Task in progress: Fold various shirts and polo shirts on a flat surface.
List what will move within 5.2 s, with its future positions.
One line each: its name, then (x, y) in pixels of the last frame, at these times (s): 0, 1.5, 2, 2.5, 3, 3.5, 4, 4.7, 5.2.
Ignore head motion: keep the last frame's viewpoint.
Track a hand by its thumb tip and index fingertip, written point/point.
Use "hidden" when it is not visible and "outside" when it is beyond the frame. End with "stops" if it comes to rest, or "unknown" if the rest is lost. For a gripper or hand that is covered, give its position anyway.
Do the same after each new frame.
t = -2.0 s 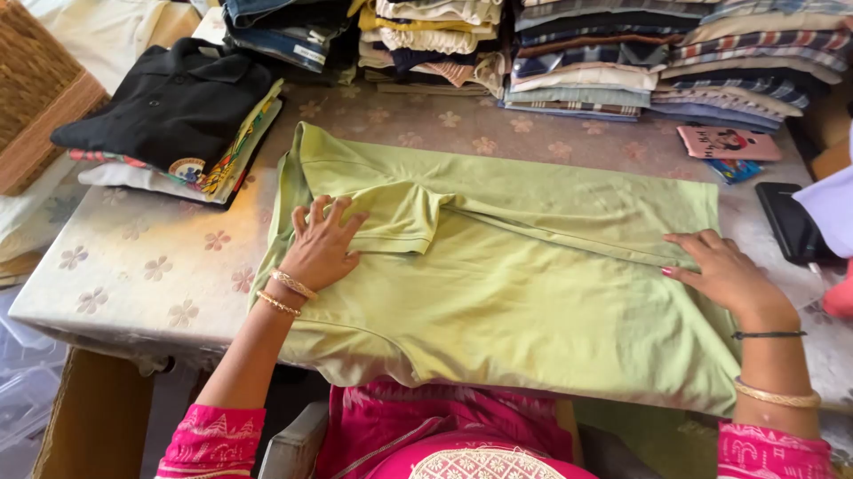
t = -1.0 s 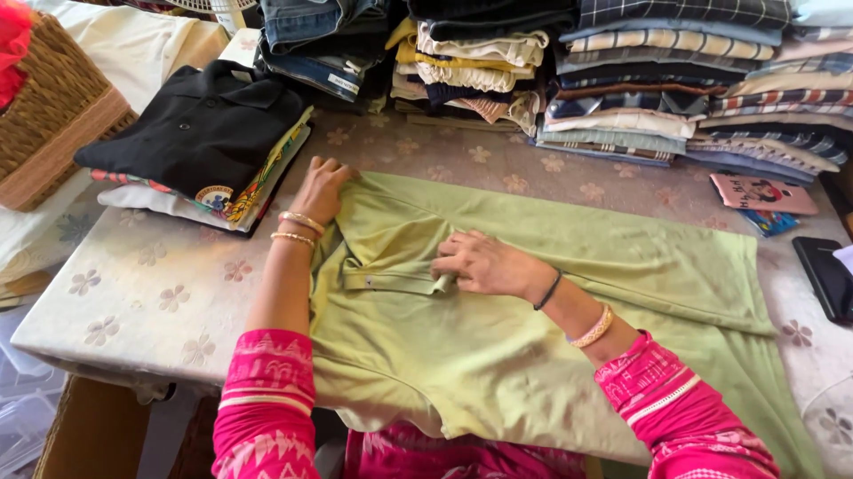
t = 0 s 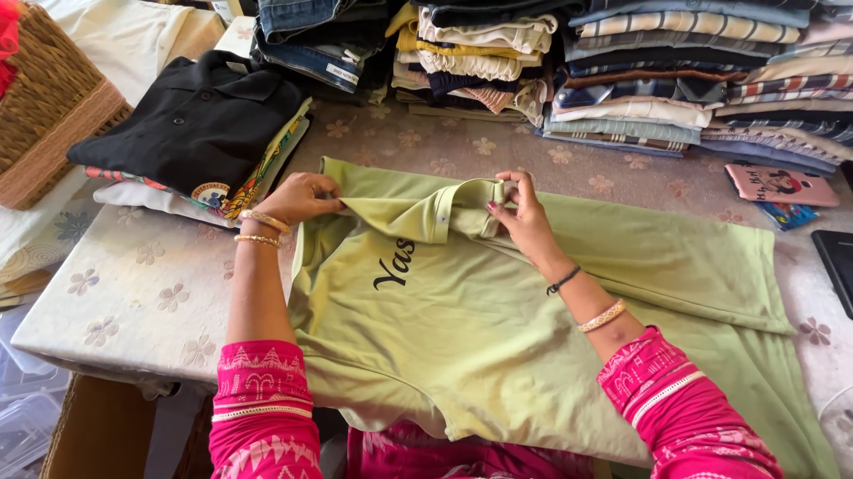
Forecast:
light green polo shirt: (530, 313) (532, 318) (537, 318) (535, 317) (533, 319) (529, 312) (534, 316) (518, 310) (510, 312)
left hand: (340, 207)/(337, 200) (368, 181)/(355, 203) (382, 202)/(390, 190) (377, 180)/(375, 181) (374, 177)/(390, 170) (418, 223)/(424, 186) (359, 186)/(356, 175) (291, 222)/(275, 216) (322, 287)/(289, 251)
right hand: (489, 207)/(499, 178) (472, 231)/(473, 207) (476, 226)/(478, 228) (475, 221)/(478, 209) (480, 221)/(467, 205) (468, 229)/(459, 202) (498, 245)/(492, 209) (613, 437)/(621, 426) (795, 386)/(806, 364)

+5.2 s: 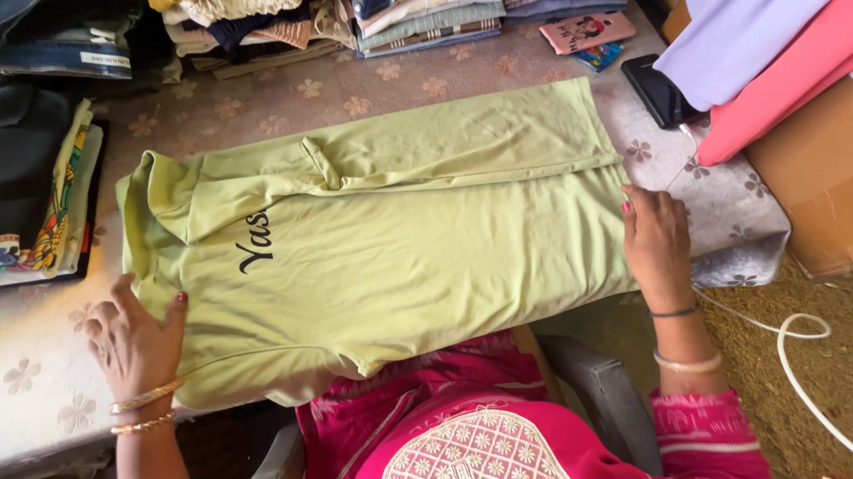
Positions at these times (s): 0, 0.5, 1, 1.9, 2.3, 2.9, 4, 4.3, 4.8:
light green polo shirt: (380, 246) (391, 235) (382, 235) (378, 201) (383, 192) (391, 189) (394, 181) (392, 181) (378, 179)
left hand: (185, 301)/(124, 279) (181, 313)/(169, 296) (198, 404)/(194, 379) (133, 247)/(119, 239) (256, 353)/(251, 298) (155, 136)/(152, 128) (161, 163)/(157, 157) (229, 166)/(225, 157) (318, 199)/(312, 160)
right hand: (625, 210)/(628, 189) (636, 203)/(631, 189) (602, 292)/(592, 266) (579, 151)/(567, 140) (588, 140)/(590, 119) (588, 125)/(591, 117) (572, 95)/(582, 92) (575, 112)/(596, 84) (572, 116)/(582, 96)

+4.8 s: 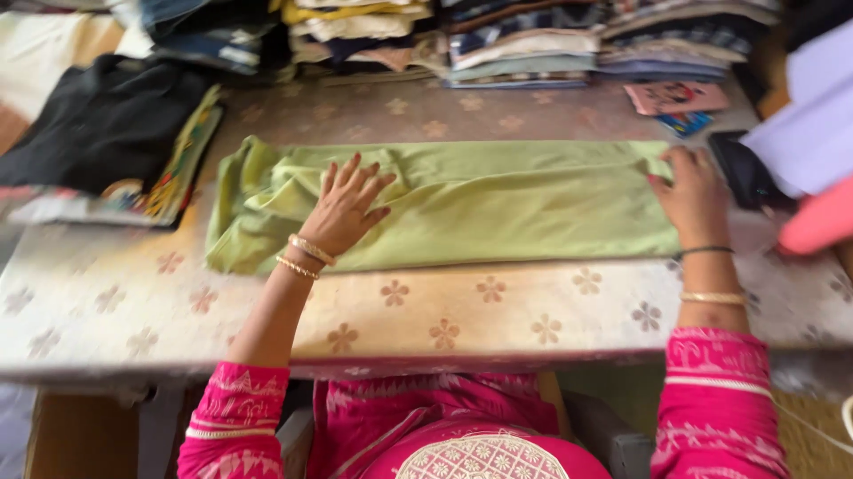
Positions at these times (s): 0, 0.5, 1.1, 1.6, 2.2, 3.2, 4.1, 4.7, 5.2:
light green polo shirt: (446, 204) (450, 208) (447, 207) (441, 219) (447, 225) (442, 225) (460, 226) (462, 213) (467, 211)
left hand: (389, 211)/(392, 176) (284, 181)/(279, 172) (290, 159)/(279, 154) (278, 158)/(273, 149) (270, 153)/(265, 147) (259, 218)/(227, 201) (222, 271)/(210, 264) (246, 171)/(244, 143) (245, 154)/(228, 140)
right hand: (651, 177)/(665, 160) (529, 181)/(527, 168) (343, 195)/(333, 174) (363, 139)/(370, 139) (370, 184)/(363, 148) (375, 175)/(365, 162) (342, 270)/(345, 259) (323, 218)/(319, 191) (322, 212)/(321, 187)

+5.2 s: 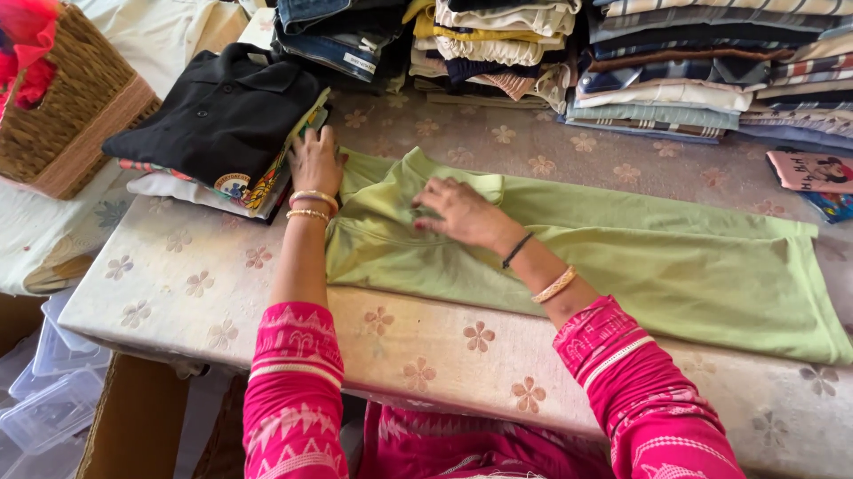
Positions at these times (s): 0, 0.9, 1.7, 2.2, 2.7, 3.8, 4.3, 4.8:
light green polo shirt: (560, 250) (535, 254) (545, 256) stops
left hand: (344, 156)/(331, 140) (399, 168)/(394, 150) (400, 207)/(404, 154) (398, 192)/(402, 178) (361, 225)/(371, 205) (378, 201)/(367, 189) (434, 183)/(419, 168) (473, 210)/(452, 166)
right hand: (414, 227)/(415, 201) (478, 195)/(480, 167) (480, 233)/(446, 215) (491, 210)/(474, 206) (491, 223)/(482, 219) (492, 241)/(494, 224) (482, 232)/(494, 217) (491, 237)/(502, 224)

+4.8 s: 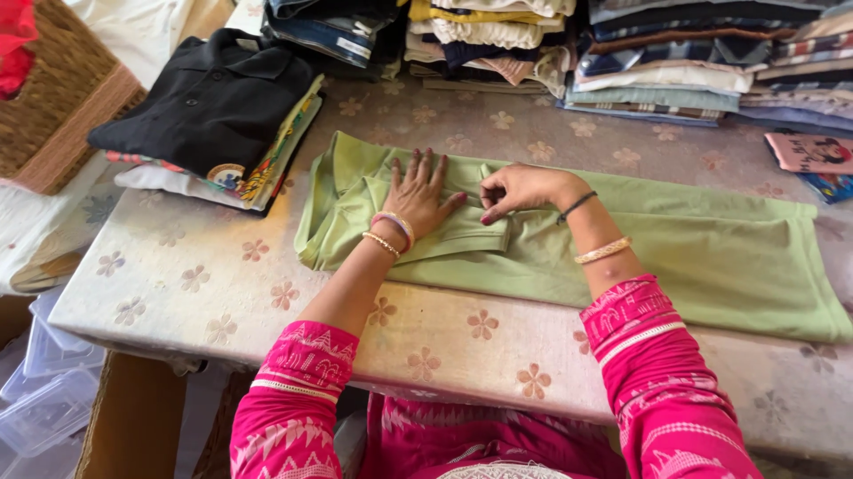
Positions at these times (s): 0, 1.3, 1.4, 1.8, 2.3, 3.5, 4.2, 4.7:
light green polo shirt: (540, 243) (526, 221) (538, 221) (540, 228) (541, 228) (478, 223) stops
left hand: (465, 197)/(442, 153) (511, 213)/(508, 170) (526, 235)/(531, 193) (528, 246)/(545, 206) (529, 253)/(539, 210) (528, 271)/(557, 249) (555, 295)/(585, 258) (548, 299)/(576, 263)
right hand: (484, 223)/(494, 210) (755, 215)/(773, 208) (772, 208)/(786, 200) (777, 217)/(811, 207) (791, 213)/(821, 172) (612, 293)/(627, 251) (679, 250)/(680, 228) (644, 228)/(642, 228)

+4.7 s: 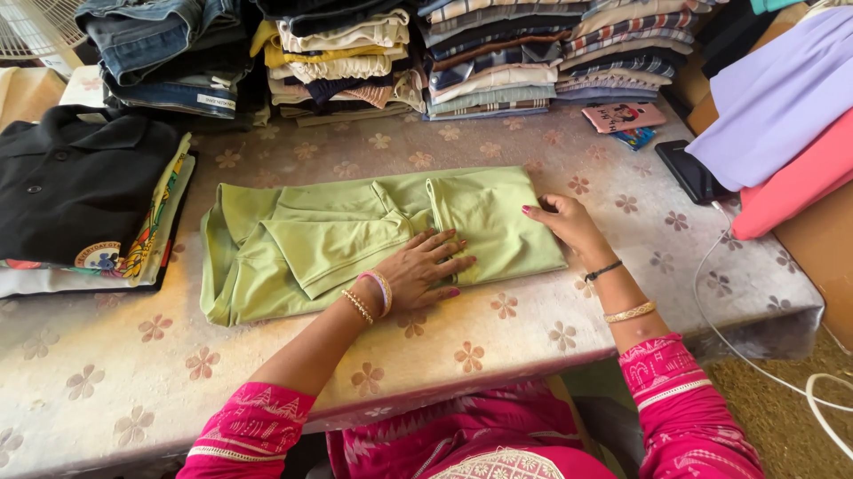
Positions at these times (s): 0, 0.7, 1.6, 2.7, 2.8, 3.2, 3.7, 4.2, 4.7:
light green polo shirt: (384, 242) (470, 228) (436, 230) (418, 237) (420, 238) (422, 242) (417, 236) (417, 236) (408, 234)
left hand: (459, 292)/(474, 255) (456, 290)/(469, 254) (397, 213)/(371, 174) (348, 244)/(352, 212) (345, 233)/(349, 206) (424, 219)/(393, 186) (399, 214)/(363, 183) (414, 317)/(403, 263) (350, 300)/(366, 266)
right hand: (525, 213)/(526, 213) (620, 190)/(623, 163) (398, 281)/(391, 243) (494, 279)/(490, 269) (493, 259)/(500, 259) (448, 225)/(449, 182) (475, 191)/(481, 157) (508, 230)/(479, 193) (499, 237)/(447, 243)

